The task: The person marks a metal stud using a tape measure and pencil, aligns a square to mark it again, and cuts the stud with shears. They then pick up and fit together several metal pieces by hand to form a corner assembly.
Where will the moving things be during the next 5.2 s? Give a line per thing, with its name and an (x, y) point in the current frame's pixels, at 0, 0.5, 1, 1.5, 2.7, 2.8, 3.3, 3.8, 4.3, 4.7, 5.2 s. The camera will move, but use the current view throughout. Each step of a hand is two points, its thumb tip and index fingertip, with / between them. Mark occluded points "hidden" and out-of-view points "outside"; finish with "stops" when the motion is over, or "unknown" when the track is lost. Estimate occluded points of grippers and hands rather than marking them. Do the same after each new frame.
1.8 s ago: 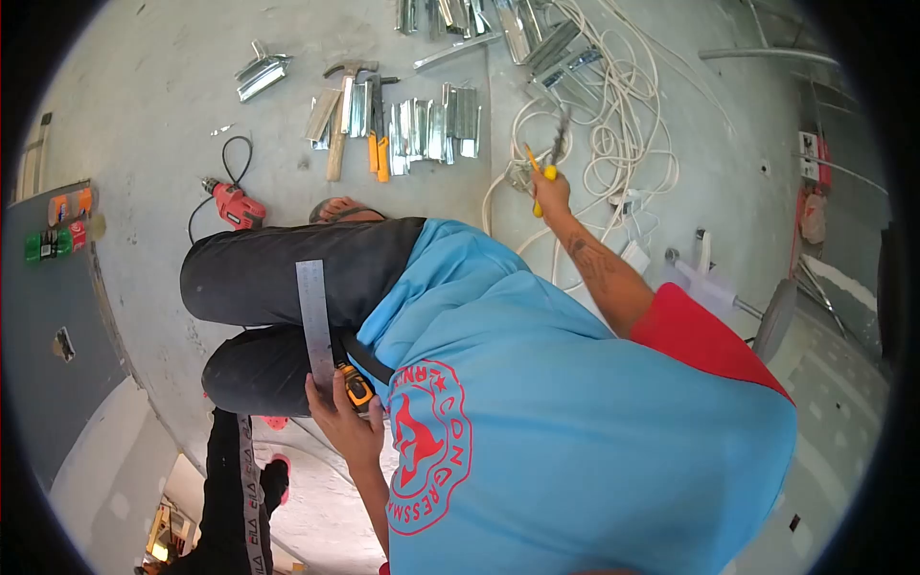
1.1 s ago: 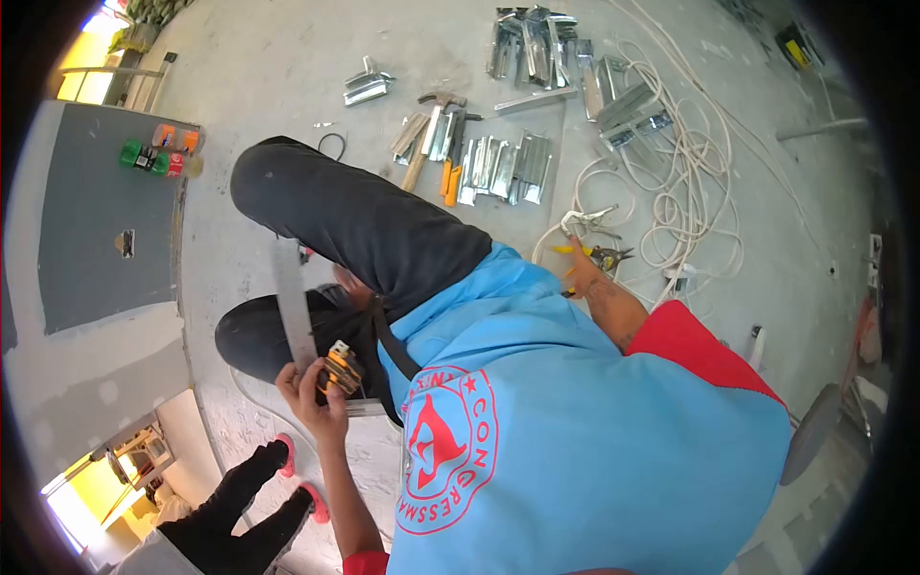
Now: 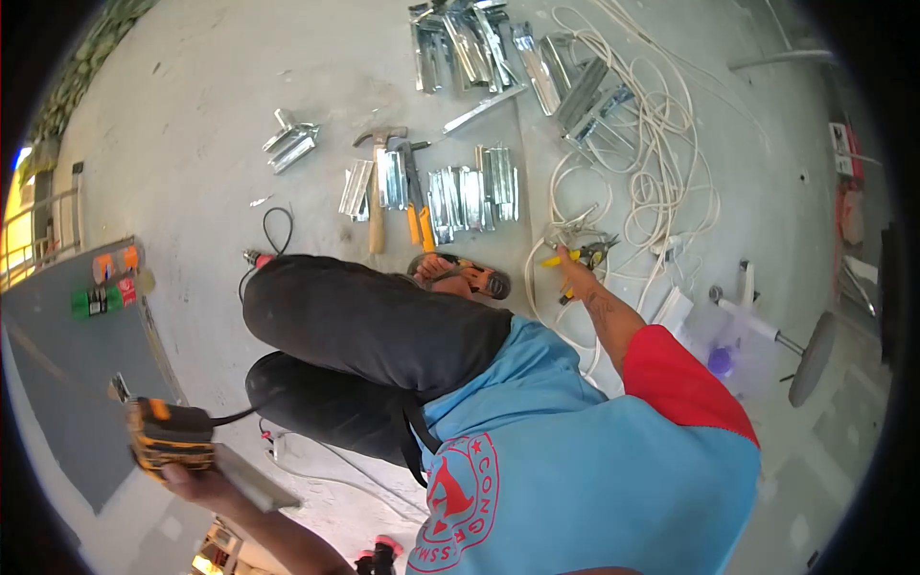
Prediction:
yellow-handled tin snips: (588, 257) (587, 257) (654, 348) hidden hidden hidden hidden hidden hidden hidden hidden
orange and black tape measure: (170, 437) (240, 262) (628, 316) hidden hidden hidden hidden hidden hidden hidden hidden
steel try square: (247, 477) (200, 133) (655, 259) (690, 292) hidden hidden hidden hidden hidden hidden hidden
left hand: (155, 450)/(138, 421) (158, 278)/(214, 201) (643, 333)/(623, 290) (712, 376)/(698, 328) unknown
right hand: (557, 243)/(559, 256) (564, 250)/(561, 258) (662, 339)/(619, 289) (652, 355)/(655, 307) (708, 217)/(706, 190) (853, 167)/(822, 82) unknown

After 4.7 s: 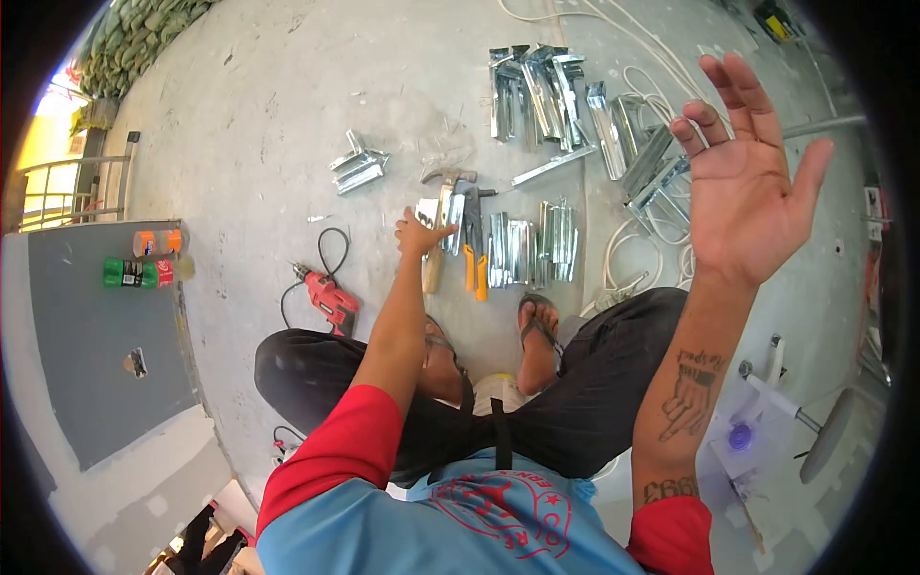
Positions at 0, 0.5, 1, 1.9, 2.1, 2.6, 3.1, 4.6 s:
small bunch of short metal channels: (425, 216) (430, 223) (457, 204) (387, 225) (381, 229) (381, 229) (381, 229) hidden
large bunch of short metal channels: (532, 247) (532, 247) (532, 247) (532, 247) (532, 247) (533, 238) (526, 240) (376, 220)
left hand: (455, 227)/(406, 207) (438, 237)/(408, 224) (470, 221)/(444, 205) (420, 212)/(379, 206) (493, 213)/(464, 208) (534, 264)/(497, 244) (527, 259)/(486, 237) (373, 234)/(347, 218)
right hand: (827, 144)/(725, 55) (818, 142)/(716, 50) (803, 122)/(701, 54) (775, 100)/(668, 46) (680, 105)/(655, 101) (543, 246)/(566, 240) (541, 241)/(549, 246) (385, 222)/(403, 211)

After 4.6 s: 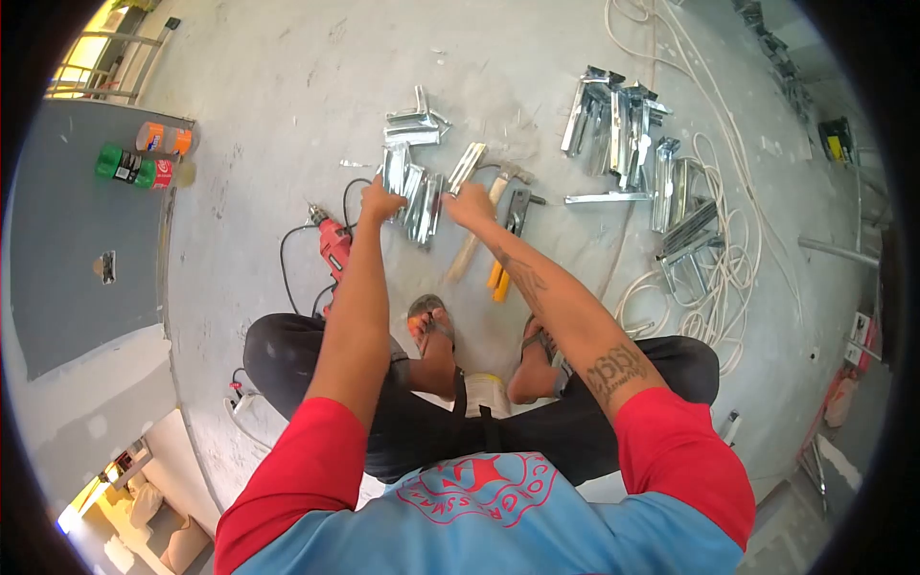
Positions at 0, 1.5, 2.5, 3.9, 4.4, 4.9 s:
large bunch of short metal channels: (420, 187) (442, 246) stops
short straight metal channel: hidden (587, 185) (638, 226) (604, 173) (674, 234) (663, 231)
L-shaped metal stud piece: hidden (644, 221) (783, 268) (692, 198) (721, 245) (709, 235)
left hand: (407, 199)/(383, 172) (636, 150)/(605, 176) (690, 224)/(664, 174) (599, 192)/(602, 140) (639, 230)/(723, 229) (619, 210)/(695, 225)
right hand: (434, 194)/(453, 188) (619, 201)/(623, 203) (733, 335)/(746, 220) (642, 270)/(677, 223) (671, 310)/(672, 277) (655, 304)/(671, 260)

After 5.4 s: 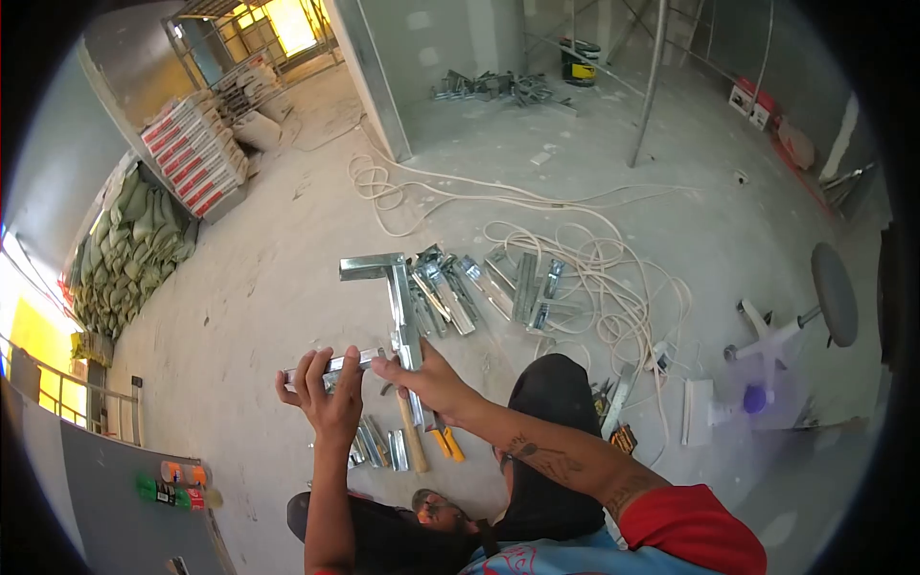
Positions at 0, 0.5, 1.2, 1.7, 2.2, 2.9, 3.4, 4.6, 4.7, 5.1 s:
short straight metal channel: (342, 367) (348, 367) (348, 366) (342, 376) (339, 377) (314, 376) (307, 375) (301, 377) (304, 378) (324, 378)
L-shaped metal stud piece: (404, 323) (415, 320) (409, 324) (402, 331) (397, 333) (404, 321) (393, 326) (373, 351) stops
left hand: (351, 362)/(353, 348) (361, 368)/(361, 349) (346, 378)/(325, 362) (340, 371)/(340, 361) (336, 372)/(339, 364) (322, 369)/(323, 367) (310, 368)/(314, 365) (305, 372)/(307, 363) (309, 373)/(311, 364) (328, 374)/(328, 367)
right hand: (376, 359)/(385, 351) (388, 353)/(393, 349) (388, 349)/(393, 352) (382, 367)/(388, 359) (377, 372)/(382, 365) (380, 369)/(396, 338) (386, 374)/(396, 338) (388, 400)/(369, 369) stops

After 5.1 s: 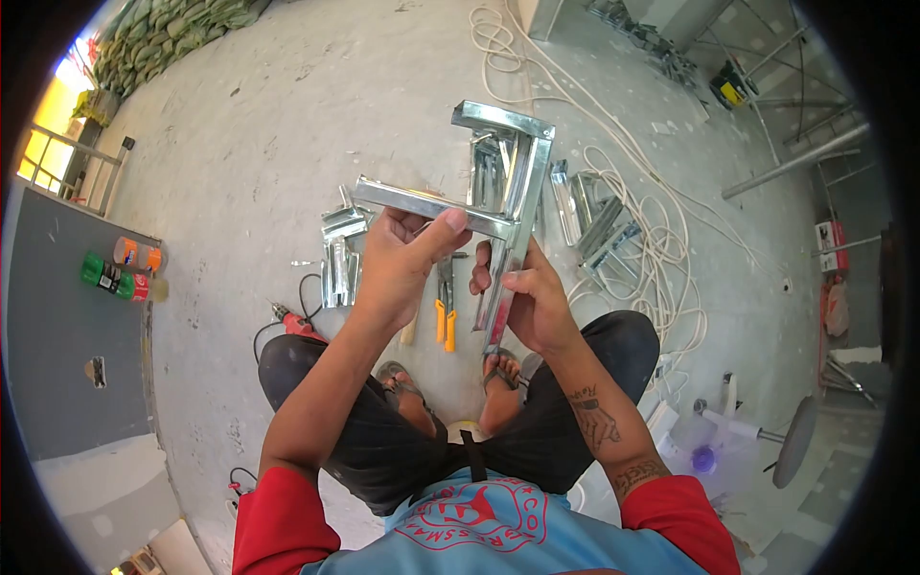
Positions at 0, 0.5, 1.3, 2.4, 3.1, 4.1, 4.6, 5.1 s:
short straight metal channel: (433, 208) (427, 208) (416, 208) (419, 208) (442, 231) (439, 254) (437, 239) (444, 237)
L-shaped metal stud piece: (520, 216) (520, 207) (493, 209) (493, 209) (586, 232) (584, 248) (564, 229) (551, 240)
left hand: (453, 207)/(439, 196) (446, 202)/(447, 201) (434, 211)/(430, 198) (434, 209)/(434, 202) (475, 253)/(452, 199) (499, 292)/(469, 217) (475, 282)/(457, 195) (482, 280)/(472, 216)
right hand: (507, 273)/(490, 225) (497, 265)/(495, 225) (471, 270)/(482, 228) (471, 275)/(481, 230) (499, 277)/(518, 213) (475, 295)/(495, 240) (496, 318)/(496, 224) (463, 362)/(456, 265)

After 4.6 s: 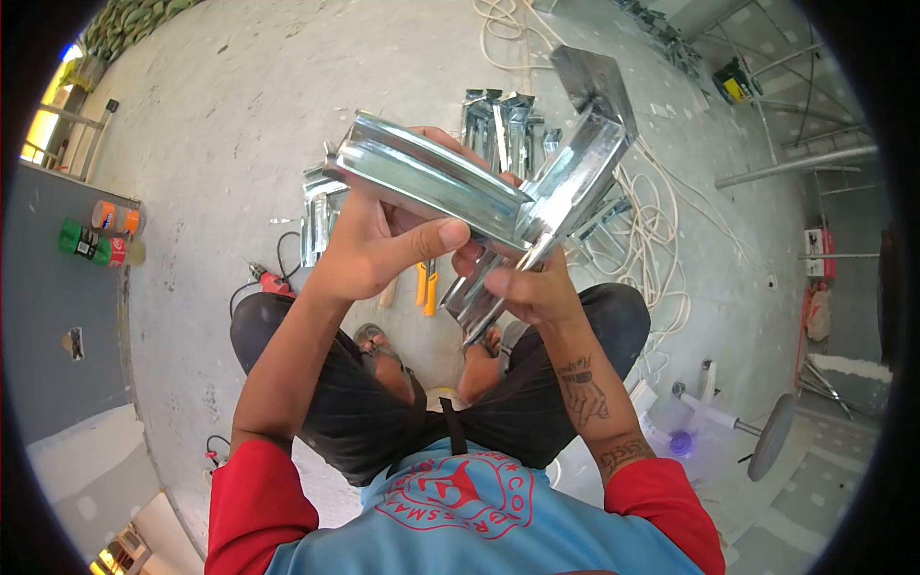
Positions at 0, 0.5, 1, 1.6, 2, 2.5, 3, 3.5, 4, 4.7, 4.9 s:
short straight metal channel: (431, 180) (439, 180) (436, 175) (453, 189) (439, 173) (427, 177) (445, 203) (438, 193) (420, 181) (437, 188) (434, 189)
L-shaped metal stud piece: (568, 184) (554, 194) (552, 192) (577, 188) (547, 184) (513, 178) (592, 205) (571, 185) (533, 185) stops
left hand: (471, 229)/(456, 136) (479, 228)/(471, 160) (487, 231)/(481, 157) (508, 246)/(486, 175) (495, 204)/(467, 172) (450, 173)/(462, 177) (493, 239)/(471, 173) (494, 237)/(482, 174) (463, 199)/(467, 181) (464, 206)/(490, 173) (466, 209)/(487, 174)
right hand: (490, 273)/(493, 176) (450, 320)/(447, 216) (462, 282)/(461, 219) (456, 281)/(469, 202) (435, 265)/(475, 184) (444, 258)/(488, 190) (462, 265)/(499, 170) (459, 267)/(464, 216) (451, 263)/(478, 178) (469, 265)/(493, 173) (468, 266)/(491, 175)

